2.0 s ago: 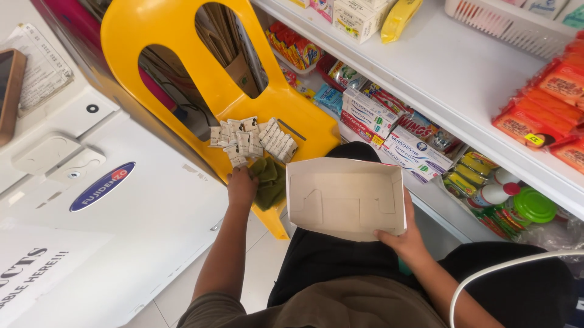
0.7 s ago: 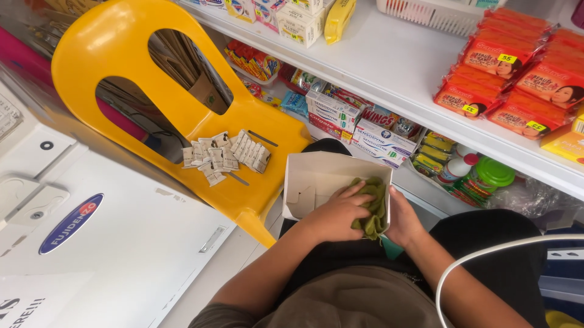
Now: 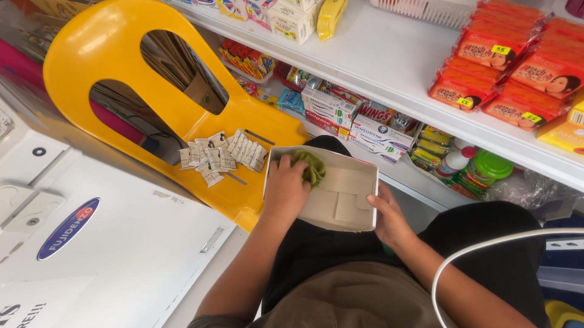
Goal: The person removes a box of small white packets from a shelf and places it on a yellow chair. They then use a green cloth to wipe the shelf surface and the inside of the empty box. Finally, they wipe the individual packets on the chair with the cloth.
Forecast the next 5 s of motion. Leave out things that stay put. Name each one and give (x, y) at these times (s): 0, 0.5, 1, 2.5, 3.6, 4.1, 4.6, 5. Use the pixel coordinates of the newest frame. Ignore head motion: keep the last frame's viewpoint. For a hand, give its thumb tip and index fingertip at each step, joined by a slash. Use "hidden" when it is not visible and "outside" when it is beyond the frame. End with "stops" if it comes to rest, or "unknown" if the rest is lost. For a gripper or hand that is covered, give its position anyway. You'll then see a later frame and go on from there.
white cardboard Kojie-san display box: (322, 190) (325, 186) (327, 188) (328, 182) (335, 127) (356, 82) (376, 63) (387, 56)
green cloth: (310, 169) (358, 189) (322, 177) (240, 182) (227, 194) stops
left hand: (308, 184)/(307, 167) (357, 218)/(365, 195) (324, 193)/(317, 162) (245, 192)/(230, 173) (283, 136)/(269, 115) (305, 89)/(289, 78) (327, 68)/(311, 51) (339, 60)/(323, 41)
right hand: (373, 195)/(374, 180) (374, 193)/(374, 182) (375, 190)/(383, 173) (362, 227)/(390, 173) (403, 144)/(398, 126) (419, 113)/(388, 116) (419, 101)/(378, 116) (425, 92)/(386, 101)

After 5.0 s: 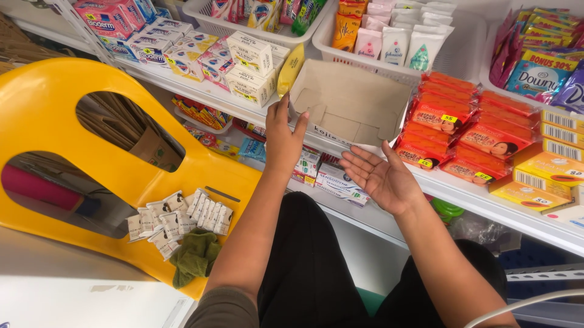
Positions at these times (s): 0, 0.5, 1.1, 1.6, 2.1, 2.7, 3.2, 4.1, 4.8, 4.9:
white cardboard Kojie-san display box: (350, 108) (357, 97) (352, 86) stops
green cloth: (194, 256) (194, 256) (178, 247) (187, 250) (187, 250) (179, 252) (185, 229) (319, 281) outside outside
small white soap packet: (224, 220) (224, 220) (224, 220) (224, 220) (214, 216) (214, 217) (278, 189) hidden (298, 224) (291, 211)
left hand: (305, 113)/(288, 95) (307, 115)/(288, 93) (213, 246)/(189, 230) (204, 246)/(194, 254) (199, 243)/(185, 233) (174, 240)/(178, 238) (176, 225)/(182, 207) (322, 273)/(318, 253) (277, 324)/(279, 308) (261, 316)/(262, 291)
right hand: (389, 140)/(353, 147) (391, 137)/(358, 141) (274, 235)/(264, 235) (211, 223)/(226, 218) (220, 223)/(215, 203) (213, 218)/(222, 207) (278, 182)/(270, 179) (341, 196)/(301, 205) (317, 202)/(271, 210) (312, 208)/(278, 212)

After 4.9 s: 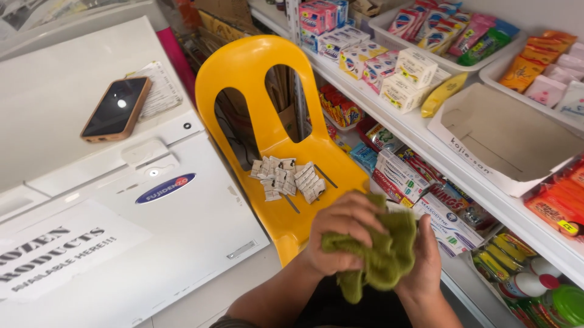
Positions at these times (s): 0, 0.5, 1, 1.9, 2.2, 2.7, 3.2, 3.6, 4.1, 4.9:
green cloth: (374, 249) (409, 270) (347, 231) (437, 256) (402, 264) (419, 248) (408, 306) (405, 298) (407, 286) (489, 265)
small white soap packet: (406, 212) (423, 224) (402, 223) (443, 219) (441, 233) (453, 238) (469, 245) (475, 252) (428, 242) (531, 173)
left hand: (366, 266)/(373, 251) (399, 301)/(401, 289) (333, 231)/(344, 228) (432, 296)/(431, 280) (397, 286)/(399, 281) (430, 284)/(424, 268) (414, 308)/(408, 305) (436, 294)/(438, 258) (431, 257)/(431, 232) (531, 188)/(537, 163)
right hand: (428, 219)/(390, 209) (445, 215)/(406, 208) (422, 220)/(404, 205) (470, 220)/(427, 210) (481, 218)/(439, 218) (455, 228)/(401, 206) (523, 241)/(473, 212) (510, 244)/(486, 220) (431, 252)/(440, 221) (479, 272)/(506, 229)

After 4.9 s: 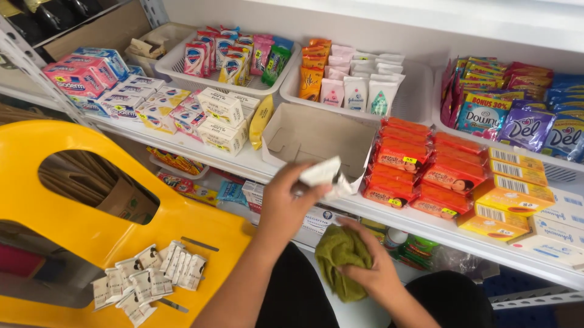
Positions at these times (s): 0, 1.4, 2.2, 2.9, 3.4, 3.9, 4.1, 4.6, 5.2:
green cloth: (344, 261) (332, 238) (200, 324) (198, 305) (205, 319) (272, 301) (319, 300) (268, 270) outside
small white soap packet: (324, 179) (353, 144) stops
small white soap packet: (193, 272) (193, 272) (193, 272) (190, 275) (220, 293) (315, 290) (313, 294) (307, 306) (314, 308)
left hand: (328, 192)/(322, 169) (344, 145)/(346, 122) (205, 325)/(191, 297) (201, 306)/(183, 288) (207, 325)/(196, 290) (269, 297)/(260, 264) (345, 315)/(343, 279) (286, 262)/(275, 239) (348, 327)/(328, 318)
right hand: (341, 273)/(341, 222) (334, 258)/(343, 203) (209, 273)/(204, 271) (199, 271)/(205, 265) (215, 282)/(214, 288) (305, 251)/(293, 257) (314, 259)/(299, 262) (317, 273)/(289, 272) (324, 285)/(305, 288)

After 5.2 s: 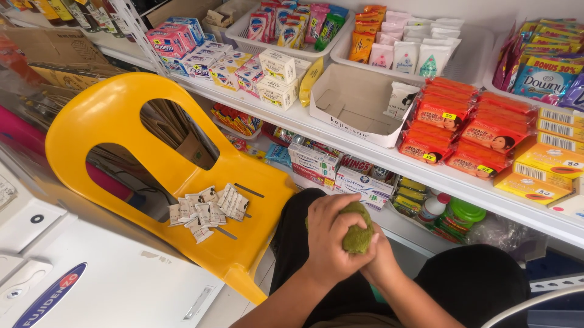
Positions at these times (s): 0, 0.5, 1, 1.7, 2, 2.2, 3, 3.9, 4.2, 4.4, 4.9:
green cloth: (354, 228) (310, 207) (339, 231) (342, 193) (373, 256) (378, 251) (326, 250) (313, 270) stops
small white soap packet: (351, 227) (357, 227) (372, 224) (362, 243) (377, 213) (380, 215) (395, 226) (366, 207) (380, 118) (393, 105) (402, 110)
left hand: (379, 234)/(362, 222) (312, 193)/(308, 183) (345, 229)/(340, 211) (362, 191)/(355, 176) (391, 260)/(395, 241) (398, 255)/(400, 236) (346, 231)/(347, 224) (352, 209)/(365, 187) (369, 122)/(375, 105) (386, 111)/(396, 97) (395, 109)/(399, 97)
right hand: (360, 223)/(342, 224) (355, 214)/(343, 199) (384, 196)/(360, 189) (372, 213)/(348, 209) (399, 200)/(356, 187) (395, 207)/(345, 196) (420, 202)/(383, 196) (391, 205)/(368, 196) (391, 202)/(368, 196) (387, 206)/(371, 203) (396, 202)/(381, 200)

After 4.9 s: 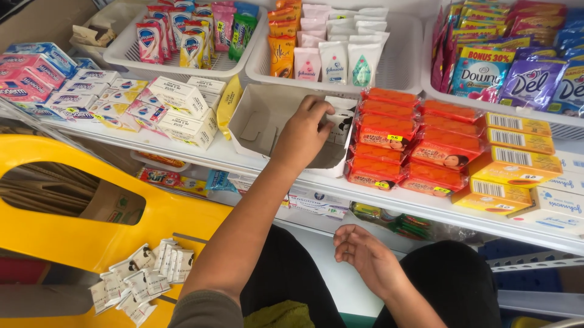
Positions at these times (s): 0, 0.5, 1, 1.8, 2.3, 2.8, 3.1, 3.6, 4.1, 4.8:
green cloth: (278, 316) (278, 316) (278, 316) (278, 316) (278, 316) (284, 323) (265, 290) (341, 287) (279, 268) (298, 270)
small white soap packet: (183, 266) (183, 266) (179, 261) (208, 264) (299, 287) (326, 261) (337, 262) (335, 272) (332, 281) (334, 291)
left hand: (328, 128)/(329, 115) (284, 231)/(284, 226) (190, 277)/(173, 263) (207, 271)/(210, 264) (296, 309)/(298, 293) outside/(303, 291) (273, 290)/(260, 267) (360, 295)/(352, 263) (287, 274)/(269, 241) (300, 264)/(289, 241)
right hand: (353, 235)/(337, 234) (332, 249)/(317, 249) (305, 272)/(295, 274) (299, 276)/(288, 270) (314, 268)/(286, 265) (342, 243)/(314, 236) (348, 244)/(322, 234) (340, 259)/(313, 265) (341, 255)/(312, 255) (339, 270)/(320, 271)

